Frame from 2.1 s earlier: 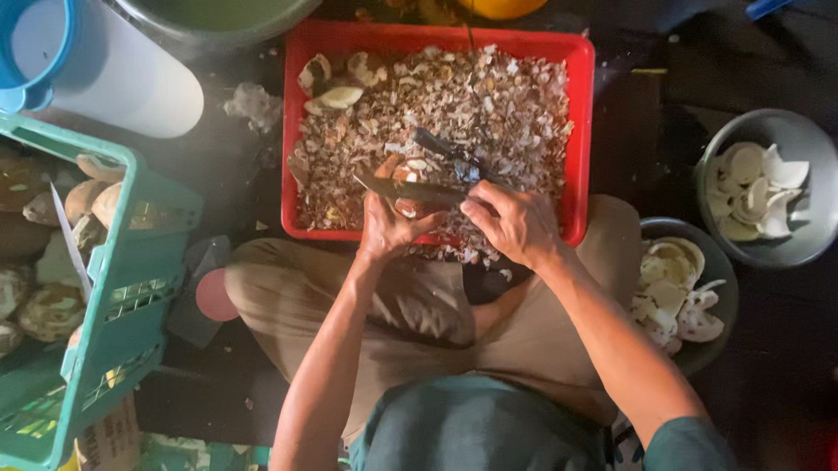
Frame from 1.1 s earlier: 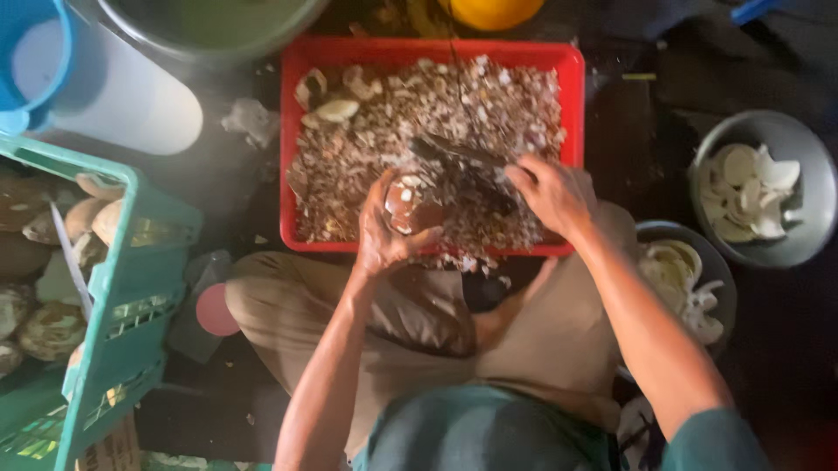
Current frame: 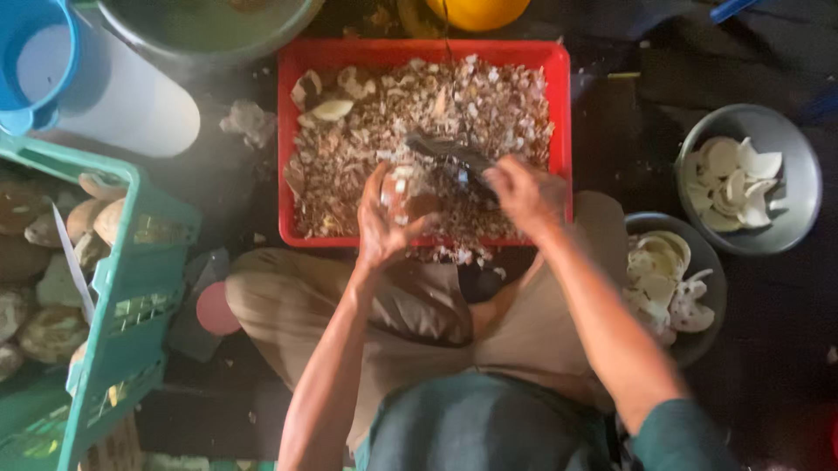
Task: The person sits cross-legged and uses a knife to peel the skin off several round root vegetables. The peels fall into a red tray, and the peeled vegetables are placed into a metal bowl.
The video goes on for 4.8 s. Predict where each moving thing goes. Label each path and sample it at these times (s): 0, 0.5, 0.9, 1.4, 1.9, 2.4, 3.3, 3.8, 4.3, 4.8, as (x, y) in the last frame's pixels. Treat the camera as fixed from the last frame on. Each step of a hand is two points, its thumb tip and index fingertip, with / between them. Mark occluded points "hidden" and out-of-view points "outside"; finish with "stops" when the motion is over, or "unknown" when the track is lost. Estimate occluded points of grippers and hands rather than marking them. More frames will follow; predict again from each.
round brown coconut-like vegetable: (409, 195) (416, 197) (415, 193) (415, 195) (413, 204) (416, 199) (416, 187) (418, 181) stops
large dark-bladed knife: (469, 158) (433, 193) (448, 166) (436, 192) (441, 176) (484, 186) (443, 208) (449, 198) (461, 187) (467, 182)
left hand: (436, 216)/(389, 164) (441, 222)/(397, 168) (440, 215)/(393, 164) (441, 216)/(407, 174) (442, 234)/(379, 170) (438, 234)/(390, 170) (437, 214)/(400, 160) (442, 210)/(404, 157) (444, 206)/(404, 156) (448, 203)/(407, 158)
right hand: (485, 178)/(494, 183) (459, 203)/(474, 198) (466, 183)/(479, 190) (463, 212)/(477, 214) (459, 186)/(467, 188) (485, 219)/(491, 231) (464, 218)/(482, 202) (466, 205)/(487, 188) (482, 195)/(505, 177) (491, 187)/(520, 172)

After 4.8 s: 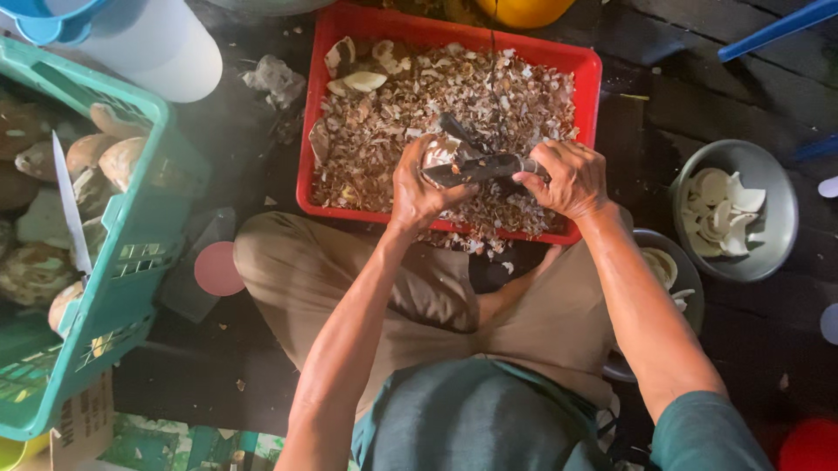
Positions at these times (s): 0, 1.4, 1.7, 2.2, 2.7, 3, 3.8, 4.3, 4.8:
round brown coconut-like vegetable: (446, 160) (434, 172) (435, 177) (438, 177) (435, 180) (430, 173) (433, 169) (437, 161) (434, 162)
large dark-bladed knife: (491, 167) (583, 121) (520, 137) (480, 125) (469, 113) (463, 121) (493, 152) (463, 179) (527, 91)
left hand: (472, 186)/(435, 136) (457, 198)/(420, 140) (464, 211)/(405, 142) (459, 212)/(411, 146) (453, 218)/(409, 142) (454, 210)/(388, 137) (466, 202)/(404, 133) (460, 192)/(420, 132) (460, 201)/(417, 130)
right hand: (516, 175)/(544, 164) (575, 147)/(582, 163) (540, 159)/(540, 171) (463, 141)/(473, 136) (472, 164)/(478, 151) (469, 173)/(473, 171) (492, 186)/(494, 195) (492, 192)/(507, 178) (562, 122)/(566, 129)

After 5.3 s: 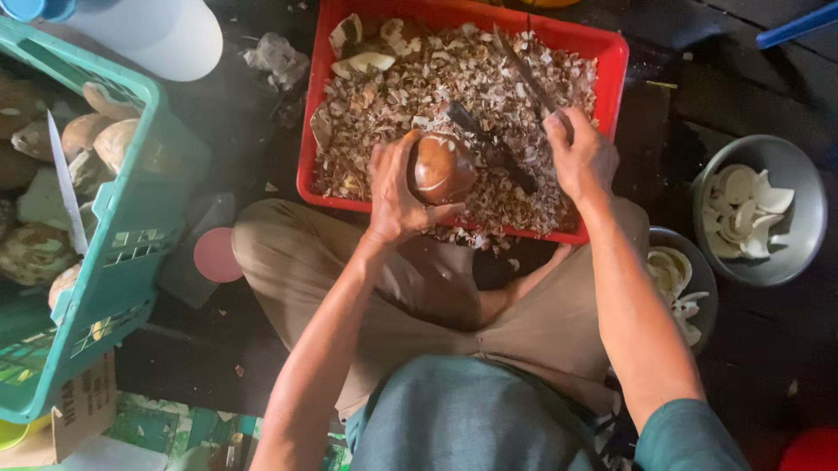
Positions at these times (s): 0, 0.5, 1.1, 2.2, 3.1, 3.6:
large dark-bladed knife: (537, 89) (542, 114) (542, 114) (519, 128) (476, 176) (471, 172)
right hand: (547, 124)/(560, 117) (501, 172)/(512, 145) (511, 159)/(517, 149) (540, 156)/(542, 150) (501, 186)/(516, 184) (489, 184)/(513, 170)

